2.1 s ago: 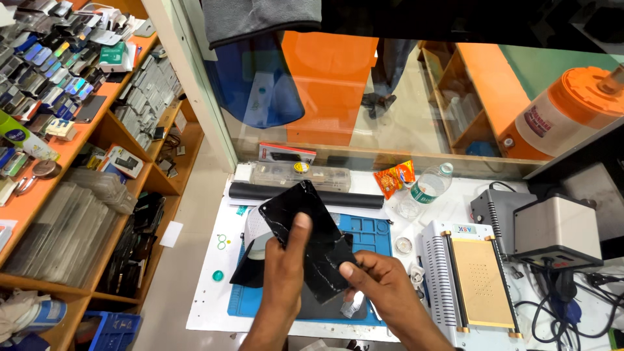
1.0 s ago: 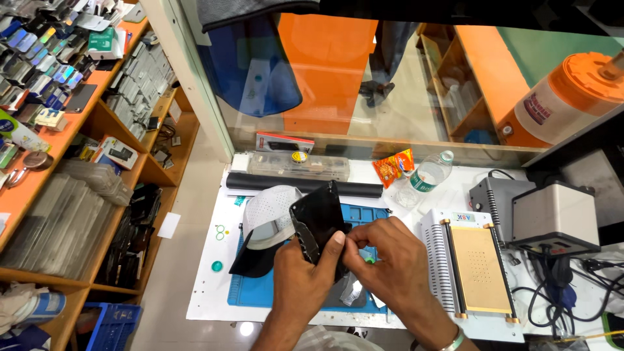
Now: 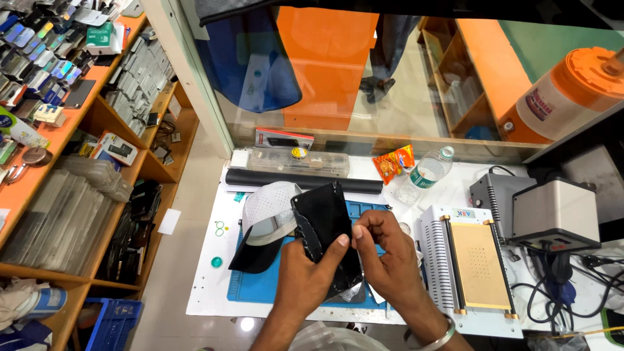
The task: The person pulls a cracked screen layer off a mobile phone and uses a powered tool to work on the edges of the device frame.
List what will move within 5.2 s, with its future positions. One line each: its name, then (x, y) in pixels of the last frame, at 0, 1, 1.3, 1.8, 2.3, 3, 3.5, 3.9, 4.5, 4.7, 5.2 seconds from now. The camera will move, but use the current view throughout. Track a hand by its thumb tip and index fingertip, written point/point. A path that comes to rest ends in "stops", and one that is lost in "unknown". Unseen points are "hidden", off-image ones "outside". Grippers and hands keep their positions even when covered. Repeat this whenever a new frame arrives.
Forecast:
cracked black phone glass panel: (325, 234) (317, 221) (319, 223) (319, 236) (321, 241) (321, 246) (295, 235) (303, 234) (314, 234) (314, 236) (315, 239)
left hand: (340, 236)/(341, 240) (323, 233)/(319, 256) (325, 233)/(318, 261) (322, 238)/(315, 259) (325, 244)/(317, 273) (324, 247)/(319, 273) (296, 234)/(307, 246) (306, 235)/(316, 250) (321, 241)/(329, 262) (320, 241)/(328, 262) (321, 244)/(333, 260)
right hand: (359, 230)/(361, 227) (340, 244)/(340, 233) (343, 247)/(344, 240) (354, 258)/(355, 250) (348, 251)/(351, 247) (368, 270)/(370, 268) (378, 275)/(372, 267) (371, 259)/(367, 247) (338, 258)/(336, 241) (342, 259)/(336, 242) (343, 263)/(335, 242)

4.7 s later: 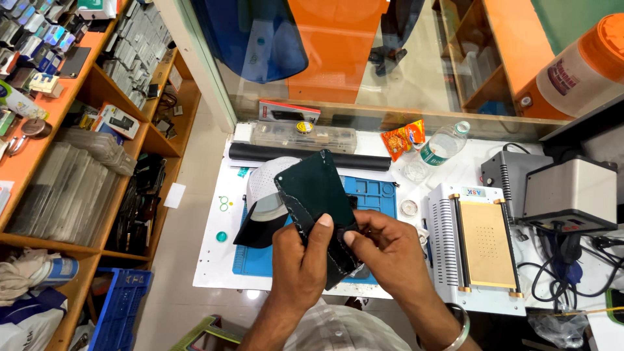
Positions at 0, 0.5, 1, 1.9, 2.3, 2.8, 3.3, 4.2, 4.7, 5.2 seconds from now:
left hand: (325, 216)/(333, 238) (327, 220)/(339, 236) (332, 223)/(340, 243) (326, 221)/(332, 246) (328, 226)/(336, 249) (327, 224)/(329, 253) (330, 226)/(333, 252) (331, 229)/(341, 246) (351, 238)/(355, 244) (345, 234)/(348, 256)
right hand: (347, 236)/(341, 218) (348, 239)/(340, 218) (350, 244)/(339, 223) (351, 243)/(337, 221) (352, 245)/(335, 216) (345, 250)/(334, 218) (357, 255)/(339, 218) (346, 255)/(343, 226) (363, 240)/(373, 208) (367, 236)/(381, 203)

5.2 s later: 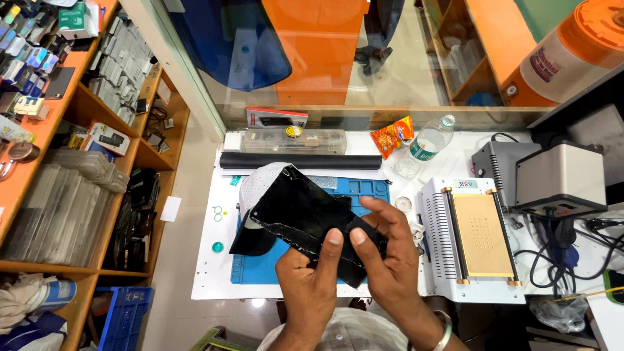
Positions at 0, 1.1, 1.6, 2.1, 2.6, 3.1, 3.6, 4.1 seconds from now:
cracked black phone glass panel: (314, 222) (325, 227) (323, 226) (320, 227) (324, 230) (320, 228) stops
left hand: (335, 235)/(340, 256) (337, 238)/(345, 246) (335, 235)/(341, 245) (330, 237)/(333, 255) (332, 239)/(341, 252) (331, 238)/(338, 246) (327, 236)/(336, 242) (330, 237)/(339, 247)
right hand: (357, 235)/(369, 202) (354, 245)/(372, 188) (350, 244)/(367, 188) (353, 244)/(369, 186) (352, 244)/(377, 183) (352, 248)/(375, 186) (354, 257)/(378, 189) (352, 256)/(376, 194)

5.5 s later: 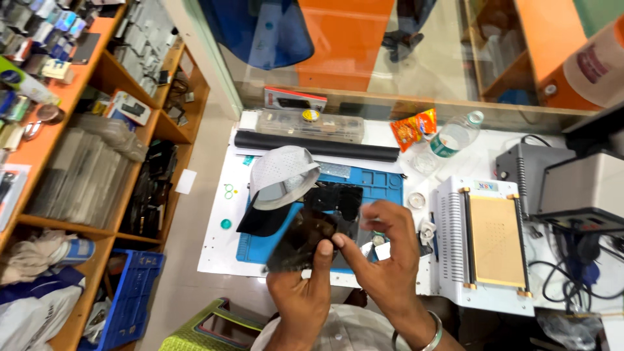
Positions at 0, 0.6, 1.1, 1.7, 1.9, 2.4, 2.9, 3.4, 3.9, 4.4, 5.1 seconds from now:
cracked black phone glass panel: (302, 241) (234, 283) (157, 238) (113, 244) (108, 244) (125, 234) (123, 229) (109, 223) (109, 198) (126, 191) (143, 199)
clear plastic film strip: hidden hidden (194, 237) (170, 232) (164, 234) (168, 226) (174, 223) (170, 219) (180, 218) (191, 211) (208, 213)
left hand: (330, 245)/(331, 238) (245, 265)/(229, 245) (156, 241)/(155, 238) (114, 238)/(116, 233) (114, 236)/(117, 234) (127, 227)/(128, 221) (124, 225)/(128, 221) (118, 221)/(124, 219) (113, 210)/(137, 231) (137, 200)/(156, 212) (174, 195)/(178, 197)
right hand: (341, 240)/(366, 204) (248, 247)/(253, 241) (204, 239)/(203, 241) (183, 232)/(182, 234) (183, 228)/(183, 229) (168, 236)/(179, 212) (184, 227)/(184, 224) (186, 226)/(185, 222) (197, 226)/(193, 224) (208, 215)/(198, 215) (220, 212)/(216, 213)

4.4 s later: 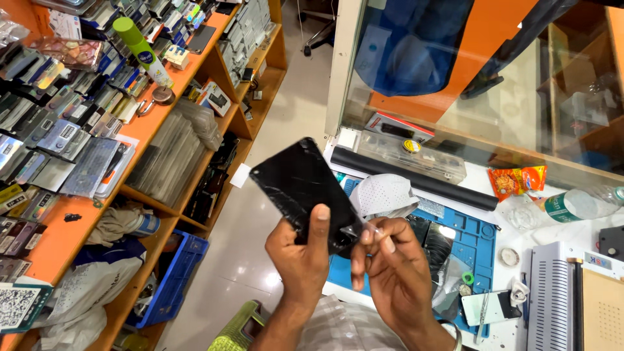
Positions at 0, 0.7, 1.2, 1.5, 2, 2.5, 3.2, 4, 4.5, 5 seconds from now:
cracked black phone glass panel: (306, 195) (320, 206) (312, 211) (283, 197) (283, 200) (288, 201) (324, 204) (337, 211) (333, 216) (301, 229)
clear plastic film strip: (371, 230) (388, 236) (385, 226) (406, 233) (389, 235) hidden hidden hidden hidden hidden
left hand: (322, 208)/(325, 221) (356, 210)/(353, 212) (351, 210)/(345, 207) (321, 199)/(317, 201) (311, 201)/(306, 194) (316, 204)/(317, 203) (354, 209)/(357, 219) (367, 221)/(370, 230) (364, 224)/(370, 231) (328, 232)/(337, 241)
right hand: (392, 239)/(378, 236) (405, 239)/(395, 238) (406, 237)/(396, 232) (425, 234)/(413, 226) (382, 241)/(381, 223) (381, 240)/(393, 242) (411, 218)/(418, 210) (386, 241)/(397, 220) (384, 241)/(381, 220) (351, 249)/(347, 228)

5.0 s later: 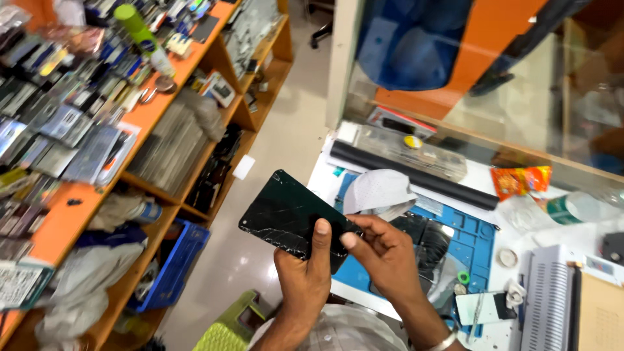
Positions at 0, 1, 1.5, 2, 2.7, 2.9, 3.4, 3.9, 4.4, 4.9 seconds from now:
cracked black phone glass panel: (296, 219) (152, 137) (192, 71) (275, 36) outside outside outside outside outside outside
left hand: (322, 223)/(332, 232) (181, 102)/(195, 118) (220, 64)/(225, 74) (284, 29)/(285, 30) outside outside outside outside outside outside

